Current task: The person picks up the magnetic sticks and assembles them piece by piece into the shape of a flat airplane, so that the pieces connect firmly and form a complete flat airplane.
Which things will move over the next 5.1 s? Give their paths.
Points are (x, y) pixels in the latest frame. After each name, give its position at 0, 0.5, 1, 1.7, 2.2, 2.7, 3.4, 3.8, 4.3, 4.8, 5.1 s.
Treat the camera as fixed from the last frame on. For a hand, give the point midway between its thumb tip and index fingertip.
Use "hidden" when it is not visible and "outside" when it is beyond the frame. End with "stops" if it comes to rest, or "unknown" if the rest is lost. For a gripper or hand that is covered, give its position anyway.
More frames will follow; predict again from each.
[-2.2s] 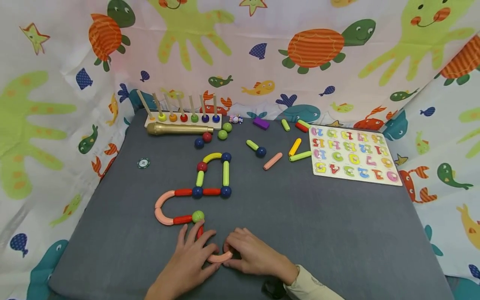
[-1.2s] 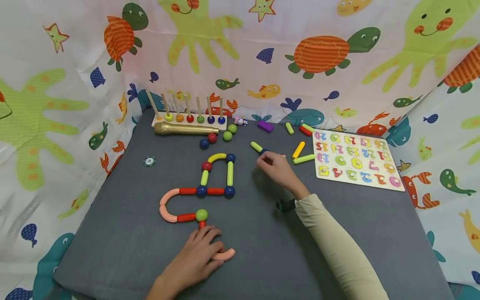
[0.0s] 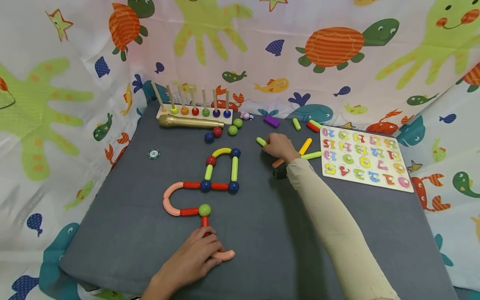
blue magnetic ball: (273, 153) (273, 153) (273, 153) (247, 190) (238, 239) (241, 241) (240, 245) (240, 245) (240, 245) (240, 245) (238, 252)
short lime green magnetic stick: (262, 142) (263, 129) (258, 138) stops
straight pink magnetic stick: (278, 163) (278, 163) (278, 163) (278, 163) (278, 163) (278, 163) (297, 165) (278, 173) (249, 212) (244, 222) (242, 227)
left hand: (225, 259) (225, 258) (225, 258) (224, 257) (226, 255) (234, 254) (234, 256) (233, 256) (232, 256) (230, 258) (229, 261)
right hand: (269, 148) (268, 135) (259, 149) (242, 194) (236, 241) (239, 238) (294, 167) (276, 175) (247, 212) (243, 222) (241, 225)

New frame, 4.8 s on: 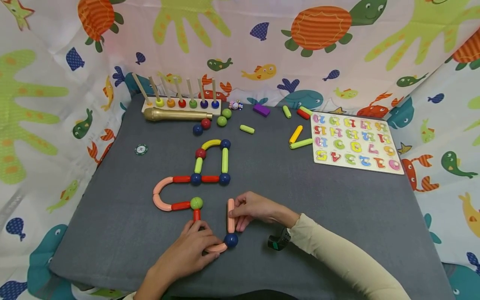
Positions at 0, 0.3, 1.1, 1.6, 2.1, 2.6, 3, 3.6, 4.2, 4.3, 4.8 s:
blue magnetic ball: (231, 240) (229, 245) (222, 250) (213, 260) stops
straight pink magnetic stick: (231, 216) (230, 221) (225, 225) (220, 232) stops
green magnetic ball: (221, 121) (221, 121) (221, 121) (221, 121) (221, 121) (221, 123) (224, 118) (230, 193) (224, 209) stops
left hand: (222, 251) (221, 254) (219, 244) (215, 242) (213, 242) (221, 235) stops
right hand: (234, 215) (232, 218) (228, 222) (230, 204) (222, 123) (221, 123) (223, 119) (231, 190) (224, 207) (225, 206) (242, 137)

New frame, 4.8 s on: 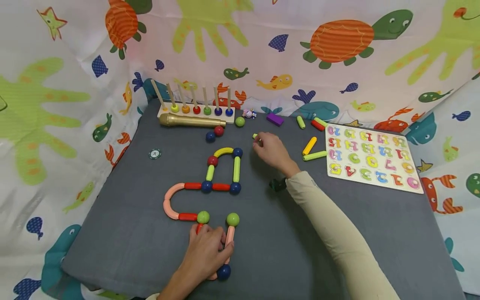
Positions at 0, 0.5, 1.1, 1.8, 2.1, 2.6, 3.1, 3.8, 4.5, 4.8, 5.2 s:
magnetic stick and ball airplane assembly: (205, 197) (205, 197) (205, 197) (205, 197) (205, 197) (205, 197) (205, 197) (205, 197) (207, 202) (209, 198) (215, 189)
blue magnetic ball: (223, 272) (223, 272) (223, 272) (223, 272) (223, 272) (223, 272) (223, 272) (223, 272) (223, 272) (221, 271) (214, 265)
short lime green magnetic stick: (257, 137) (257, 137) (253, 139) (222, 203) (220, 213) (217, 219) (218, 219) (218, 219) (218, 219) (220, 218) (224, 214)
left hand: (231, 244) (230, 245) (230, 246) (230, 246) (231, 245) (230, 245) (231, 246) (229, 239) (178, 187) (182, 184) (190, 171)
right hand: (255, 146) (261, 140) (254, 140) (225, 202) (223, 213) (219, 219) (231, 208) (251, 196) (239, 177) (242, 173) (246, 160)

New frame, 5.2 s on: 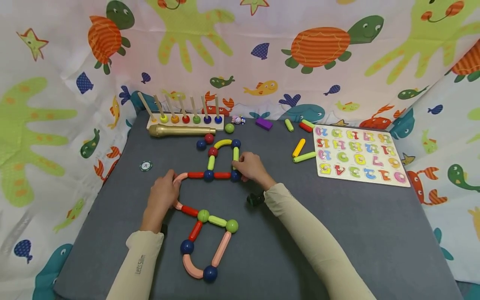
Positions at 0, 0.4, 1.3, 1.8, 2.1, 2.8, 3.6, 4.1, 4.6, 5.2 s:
magnetic stick and ball airplane assembly: (207, 196) (208, 194) (210, 185) stops
blue magnetic ball: (210, 273) (208, 272) (237, 238) (229, 248) stops
short lime green magnetic stick: (217, 221) (218, 220) (223, 196) (221, 203) stops
straight pink magnetic stick: (221, 249) (220, 248) (237, 216) (232, 225) stops
green magnetic ball: (232, 226) (232, 225) (238, 195) (236, 202) stops
left hand: (182, 180) (175, 184) (177, 187) stops

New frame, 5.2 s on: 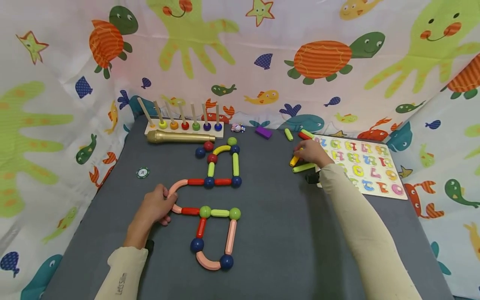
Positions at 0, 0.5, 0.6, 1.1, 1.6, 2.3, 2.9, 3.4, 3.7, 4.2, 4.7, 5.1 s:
yellow magnetic stick: (295, 157) (287, 155) (281, 157) (256, 176) (254, 181) (256, 181) (256, 181) (256, 181) (256, 181) (256, 181) (256, 180) (255, 184)
long lime green magnetic stick: (304, 167) (304, 167) (304, 167) (304, 167) (304, 167) (304, 167) (304, 167) (288, 178) (268, 197) (256, 210) stops
left hand: (175, 197) (176, 196) (176, 196) (177, 196) (176, 196) (177, 196) (224, 203) (234, 212) (233, 211) (232, 210) (201, 181) (179, 187)
right hand: (295, 153) (284, 147) (277, 150) (254, 176) (251, 182) (301, 162) (306, 166) (292, 180) (272, 199) (260, 211) (265, 181) (264, 186)

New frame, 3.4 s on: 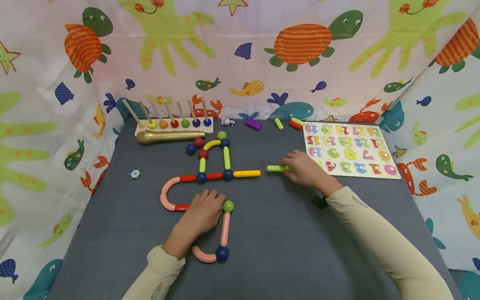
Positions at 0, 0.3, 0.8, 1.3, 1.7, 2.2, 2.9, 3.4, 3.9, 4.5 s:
green magnetic ball: (222, 135) (222, 135) (222, 135) (222, 135) (222, 135) (222, 135) (222, 135) (220, 136) (222, 135) (248, 141)
long lime green magnetic stick: (278, 168) (258, 189) (248, 202) stops
left hand: (226, 206) (226, 205) (225, 204) (191, 177) (171, 186) stops
right hand: (282, 170) (263, 190) (252, 203) (255, 173) (254, 178) (255, 177) (244, 154) (222, 134) (222, 133) (250, 140)

